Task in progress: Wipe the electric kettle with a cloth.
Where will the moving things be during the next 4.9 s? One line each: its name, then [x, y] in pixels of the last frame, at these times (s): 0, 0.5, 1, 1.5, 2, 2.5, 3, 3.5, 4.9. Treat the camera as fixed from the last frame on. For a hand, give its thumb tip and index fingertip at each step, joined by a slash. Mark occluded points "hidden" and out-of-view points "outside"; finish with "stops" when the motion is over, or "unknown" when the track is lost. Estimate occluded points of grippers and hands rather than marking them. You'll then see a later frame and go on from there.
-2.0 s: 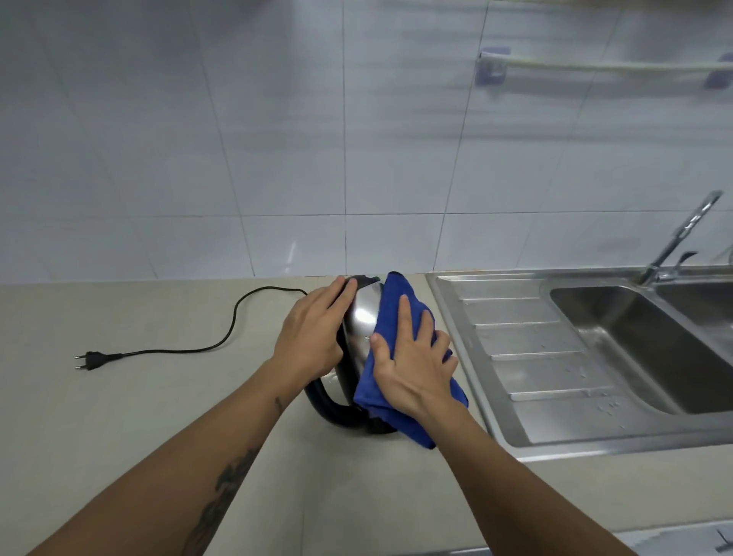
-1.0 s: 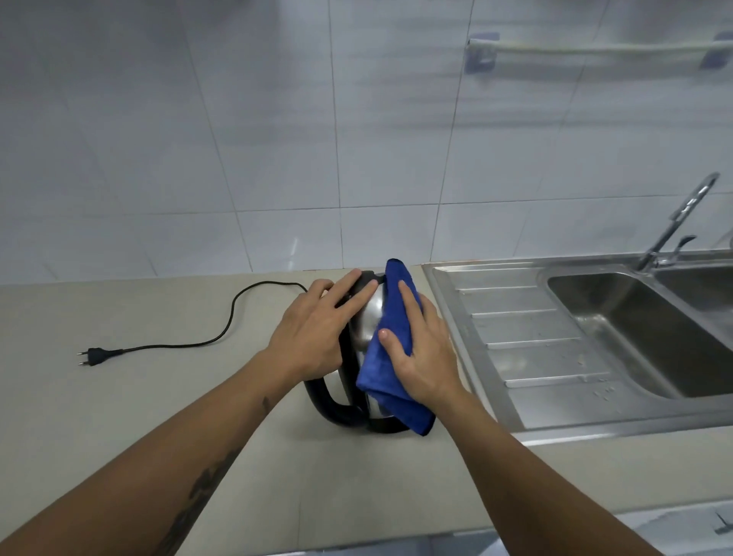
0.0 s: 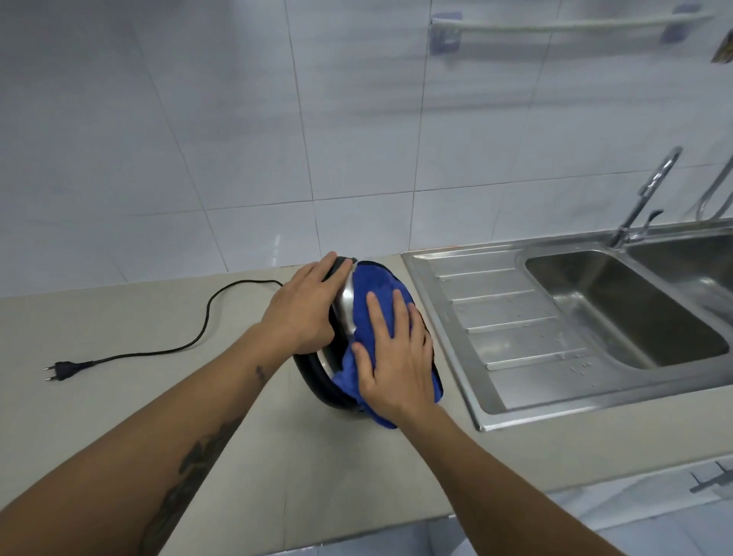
steel electric kettle with black handle: [362, 339] [360, 338] [349, 346] [328, 353] [336, 354] [310, 359] [302, 360] [291, 367] [249, 381]
blue cloth: [387, 342] [407, 354] [401, 361] [370, 358] [377, 365] [348, 360] [342, 375] [317, 357] [300, 388]
left hand: [323, 318]/[348, 253] [311, 322]/[336, 256] [283, 329]/[331, 272] [326, 298]/[327, 262] [344, 295]/[346, 277] [294, 307]/[311, 279] [277, 309]/[290, 278] [256, 316]/[274, 283] [217, 318]/[225, 296]
right hand: [360, 343]/[375, 295] [412, 309]/[405, 309] [403, 321]/[390, 325] [370, 334]/[380, 301] [382, 334]/[383, 313] [351, 318]/[348, 302] [346, 337]/[345, 314] [313, 319]/[313, 289] [297, 345]/[291, 321]

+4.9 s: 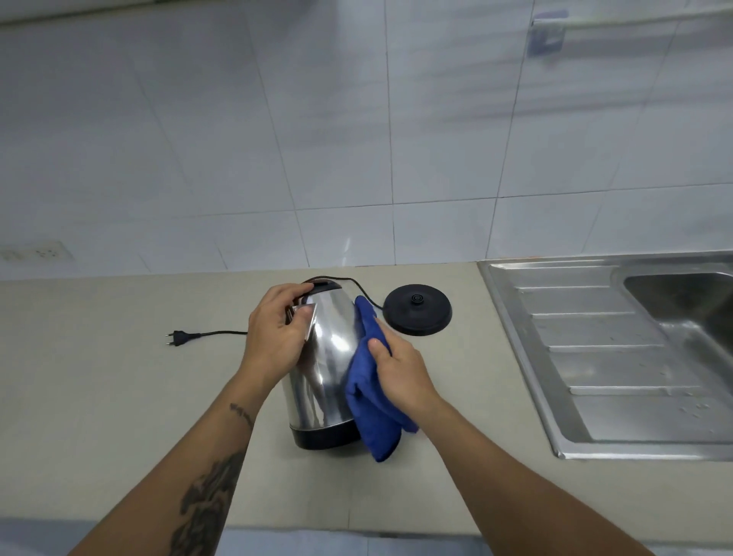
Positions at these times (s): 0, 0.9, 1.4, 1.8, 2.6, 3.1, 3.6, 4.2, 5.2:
steel electric kettle with black handle: [329, 367] [316, 369] [318, 374] [320, 382] [338, 374] [339, 375] [352, 367] [364, 366] [400, 356]
blue cloth: [372, 381] [354, 368] [348, 379] [355, 370] [370, 373] [383, 383] [392, 375] [409, 373] [436, 368]
left hand: [306, 306]/[313, 287] [279, 326]/[286, 294] [281, 317]/[292, 295] [278, 331]/[285, 303] [318, 322]/[328, 289] [313, 348]/[323, 294] [350, 328]/[346, 286] [347, 334]/[347, 280] [405, 331]/[407, 292]
right hand: [373, 339]/[368, 316] [343, 317]/[335, 310] [342, 366]/[350, 325] [353, 332]/[347, 317] [365, 352]/[362, 317] [366, 371]/[375, 320] [388, 359]/[387, 316] [405, 348]/[402, 314] [437, 358]/[444, 322]

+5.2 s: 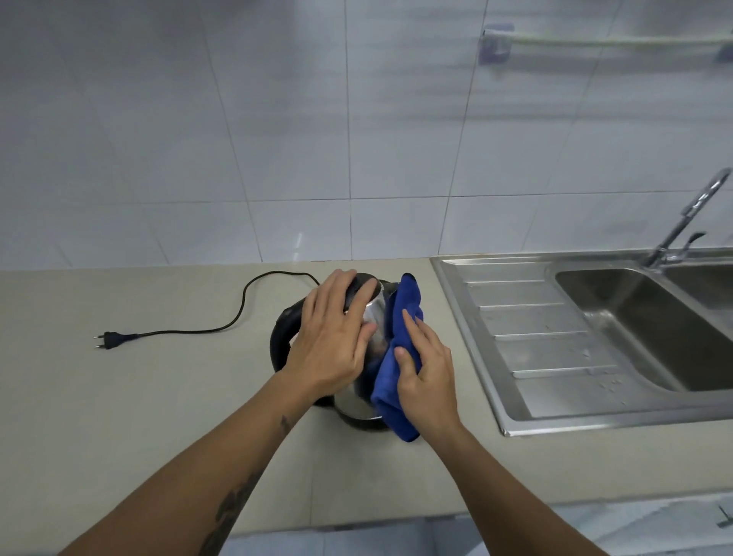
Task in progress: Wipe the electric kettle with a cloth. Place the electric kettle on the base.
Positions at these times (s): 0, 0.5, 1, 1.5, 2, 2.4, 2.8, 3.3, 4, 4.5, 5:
steel electric kettle with black handle: [361, 350] [361, 343] [362, 343] [362, 339] [370, 338] [356, 340] stops
blue cloth: [397, 360] [393, 386] [383, 352] [392, 362] [398, 381] [397, 352] [428, 376] [523, 379] [520, 372] [529, 364] [529, 364]
left hand: [368, 324]/[370, 286] [351, 356]/[364, 302] [336, 350]/[355, 310] [319, 341]/[364, 305] [326, 341]/[369, 305] [313, 336]/[352, 303] [381, 337]/[404, 303] [477, 347]/[491, 309] [514, 391]/[509, 360] [456, 362]/[465, 339] [295, 358]/[286, 334]
right hand: [398, 350]/[405, 315] [398, 370]/[402, 341] [376, 343]/[401, 306] [394, 356]/[412, 320] [393, 372]/[420, 333] [391, 354]/[405, 306] [441, 365]/[440, 319] [521, 363]/[519, 332] [542, 378]/[535, 351] [486, 350]/[478, 323] [400, 340]/[400, 305]

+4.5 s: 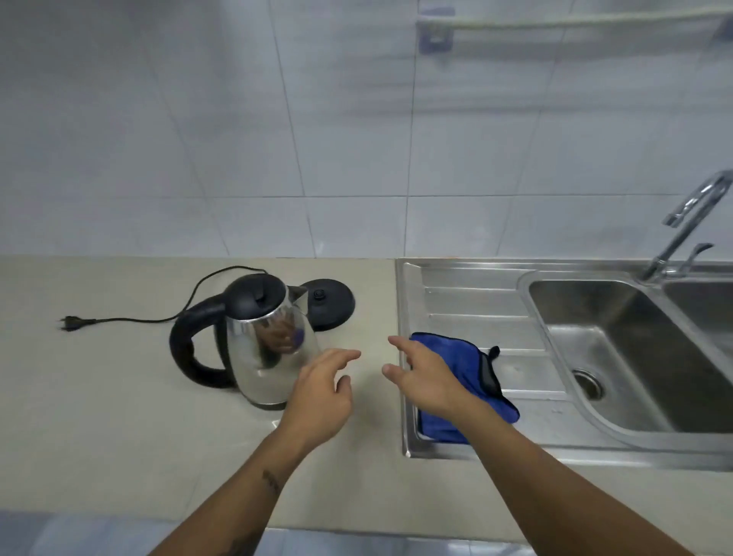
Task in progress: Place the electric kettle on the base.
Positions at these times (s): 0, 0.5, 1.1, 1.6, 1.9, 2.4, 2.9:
steel electric kettle with black handle: [263, 342] [263, 342] [262, 343] [262, 342] [274, 314] [306, 255] [307, 263]
left hand: [344, 374]/[360, 351] [170, 357]/[160, 334] [174, 358]/[181, 334] [184, 358]/[184, 332] [193, 313]/[195, 286] [243, 242]/[247, 217] [250, 255]/[256, 232]
right hand: [383, 364]/[390, 333] [281, 348]/[298, 310] [269, 349]/[282, 311] [255, 356]/[278, 314] [267, 321]/[286, 296] [301, 255]/[318, 249] [297, 261]/[318, 254]

